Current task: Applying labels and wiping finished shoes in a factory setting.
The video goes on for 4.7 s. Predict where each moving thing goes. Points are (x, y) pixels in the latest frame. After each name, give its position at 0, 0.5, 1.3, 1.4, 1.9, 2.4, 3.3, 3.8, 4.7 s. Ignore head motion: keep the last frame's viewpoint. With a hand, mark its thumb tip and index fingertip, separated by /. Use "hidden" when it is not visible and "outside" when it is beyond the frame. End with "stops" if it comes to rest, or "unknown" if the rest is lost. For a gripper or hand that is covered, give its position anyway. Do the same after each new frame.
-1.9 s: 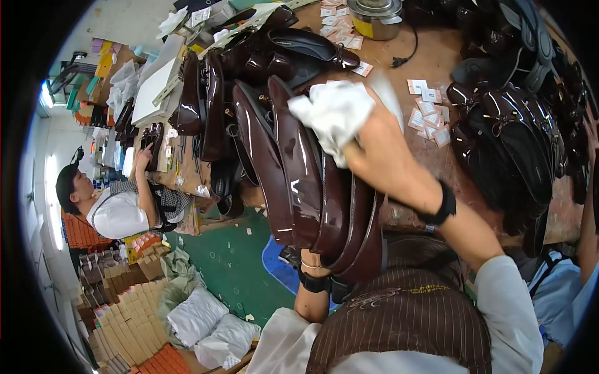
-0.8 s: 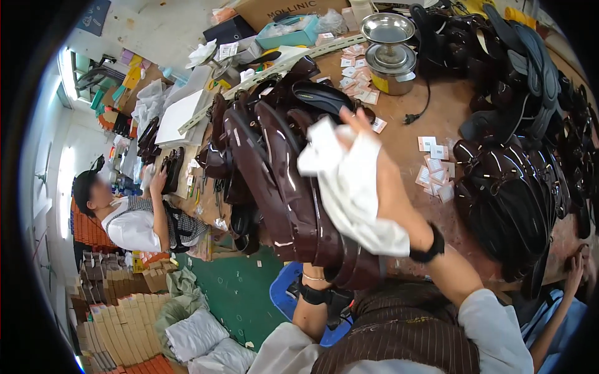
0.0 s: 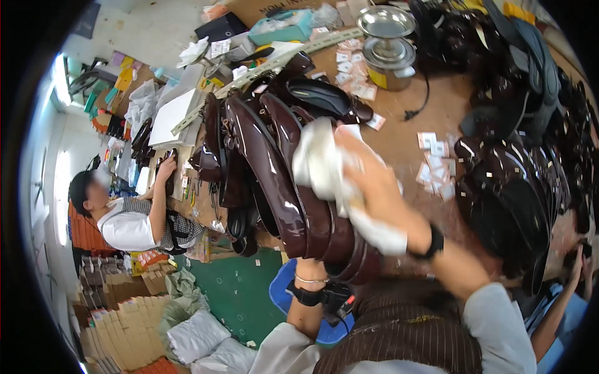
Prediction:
white wiping cloth: (328, 170) (394, 229) (401, 228) (401, 228) (401, 228) (401, 228) (401, 228) (434, 194) (389, 259)
stack of burgundy shoes: (285, 182) (210, 34) (256, 75) stops
glossy burgundy shoe with bow: (510, 208) (510, 208) (516, 191) (523, 193) (573, 217) (573, 212) (329, 226) (399, 227) (409, 197)
left hand: (308, 218)/(311, 197) (219, 62)/(181, 43) (271, 89)/(267, 67) (296, 121)/(294, 92) (371, 238)/(374, 209) (429, 257)/(433, 226) (342, 281)/(303, 240) (383, 253)/(344, 214) (313, 228)/(347, 218)
right hand: (344, 187)/(329, 159) (411, 234)/(393, 219) (542, 222)/(550, 208) (552, 225)/(554, 217) (558, 257)/(557, 253) (557, 259)/(559, 244) (390, 260)/(392, 226) (430, 209)/(436, 189) (390, 252)/(392, 227)

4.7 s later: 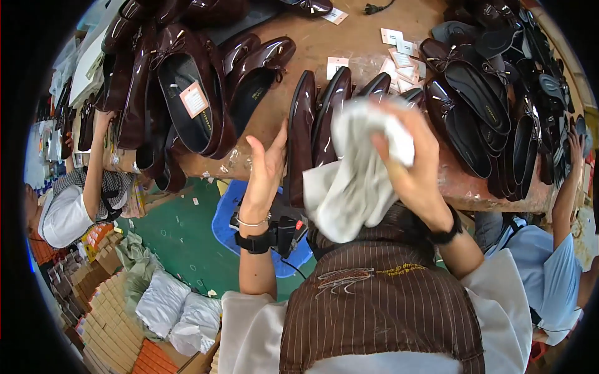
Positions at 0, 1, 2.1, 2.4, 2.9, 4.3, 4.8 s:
white wiping cloth: (356, 168) (406, 150) outside hidden hidden hidden hidden
glossy burgundy shoe with bow: (374, 93) (305, 111) (241, 142) (288, 120) (264, 165) (321, 117) (321, 117)
left hand: (248, 136)/(291, 123) (300, 159)/(287, 125) (280, 203)/(288, 181) (313, 172)/(296, 152) (294, 213)/(272, 184) (301, 134)/(293, 119) (306, 121)/(298, 117)
right hand: (358, 159)/(360, 124) (415, 156)/(419, 134) outside unknown

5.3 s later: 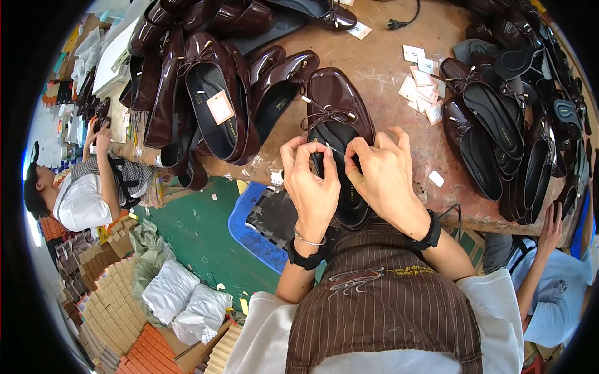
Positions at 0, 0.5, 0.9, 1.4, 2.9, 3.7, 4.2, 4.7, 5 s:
glossy burgundy shoe with bow: (339, 138) (339, 138) (339, 138) (339, 138) (339, 138) (339, 138) (339, 138) (168, 65) (131, 43)
small paper hang tag: hidden hidden hidden hidden (361, 166) (351, 158) (345, 154) (176, 70) (137, 42)
left hand: (327, 153)/(321, 150) (329, 157)/(321, 153) (330, 157)/(322, 152) (325, 157)/(323, 140) (332, 150)/(341, 137) (331, 163)/(311, 133) (326, 163)/(290, 138) (163, 103)/(153, 94) (126, 58)/(125, 62)
right hand: (353, 158)/(358, 157) (355, 158)/(359, 157) (355, 157)/(358, 156) (351, 153)/(352, 153) (358, 155)/(359, 152) (340, 165)/(344, 158) (407, 141)/(411, 131) (493, 167)/(491, 148) (504, 151)/(504, 140)

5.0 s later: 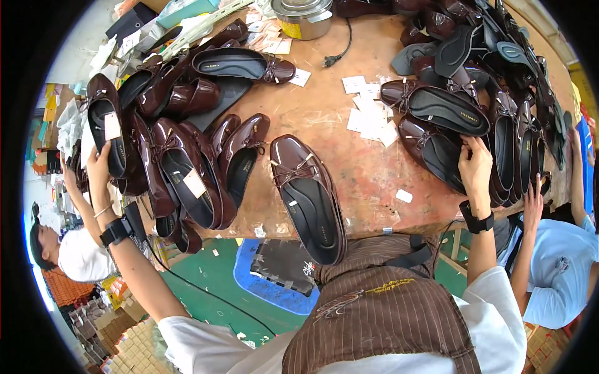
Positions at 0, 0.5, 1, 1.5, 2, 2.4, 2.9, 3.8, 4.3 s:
glossy burgundy shoe with bow: (108, 126) (127, 136) stops
small paper hang tag: (112, 125) (133, 130) stops
left hand: (107, 142)/(107, 144) outside outside outside (275, 334)/(285, 298) (297, 214)/(292, 193) (296, 210)/(291, 184) (291, 202)/(288, 193) (295, 201)/(290, 199)
right hand: (467, 145)/(464, 135) (401, 131)/(403, 127) (396, 168)/(394, 156) (375, 163)/(381, 159) (391, 161)/(394, 158) (340, 199)/(346, 193) (312, 206)/(314, 205) (307, 199)/(310, 200) (324, 229)/(324, 224)

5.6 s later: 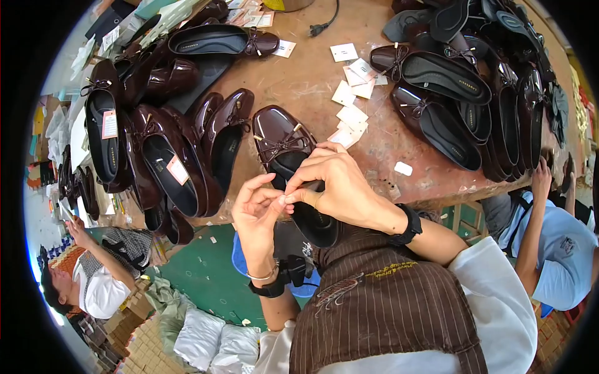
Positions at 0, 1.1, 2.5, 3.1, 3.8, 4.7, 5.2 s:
glossy burgundy shoe with bow: hidden (301, 177) (301, 177) (301, 177) (301, 177) (306, 177) (73, 101)
small paper hang tag: hidden (377, 120) hidden (349, 194) hidden (305, 182) (72, 98)
left hand: (284, 196)/(271, 173) (164, 168)/(158, 161) (296, 190)/(292, 187) (295, 193)/(292, 189) (285, 189)/(284, 179) (292, 202)/(282, 211) (62, 122)/(64, 123)
right hand: (293, 199)/(294, 190) (399, 109)/(387, 101) (310, 178)/(306, 175) (343, 189)/(340, 190) (300, 187)/(301, 180) (405, 136)/(405, 133) (396, 143)/(396, 135)

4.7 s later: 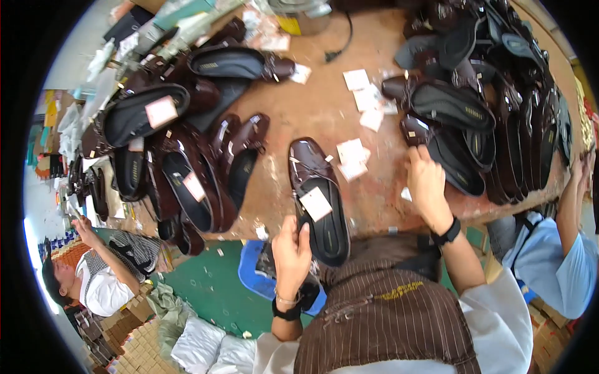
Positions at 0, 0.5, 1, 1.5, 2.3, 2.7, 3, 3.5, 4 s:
glossy burgundy shoe with bow: (317, 199) (91, 105) (135, 134) stops
small paper hang tag: (315, 204) (90, 101) (142, 134) stops
small paper hang tag: hidden hidden hidden hidden hidden hidden hidden (335, 227) (317, 221)
left hand: (303, 223)/(293, 231) (79, 124)/(81, 125) (290, 219)/(286, 209) (308, 225)/(303, 206) (308, 221)/(306, 206) (307, 216)/(303, 207) (309, 217)/(309, 214) (300, 211)/(301, 208) (301, 220)/(296, 211)
right hand: (412, 163)/(413, 160) (404, 169)/(404, 162) (413, 121)/(412, 115) (325, 221)/(326, 219) (321, 217)/(328, 215) (321, 213)/(325, 213) (330, 220)/(331, 215) (332, 219)/(326, 215) (312, 219)/(314, 214)

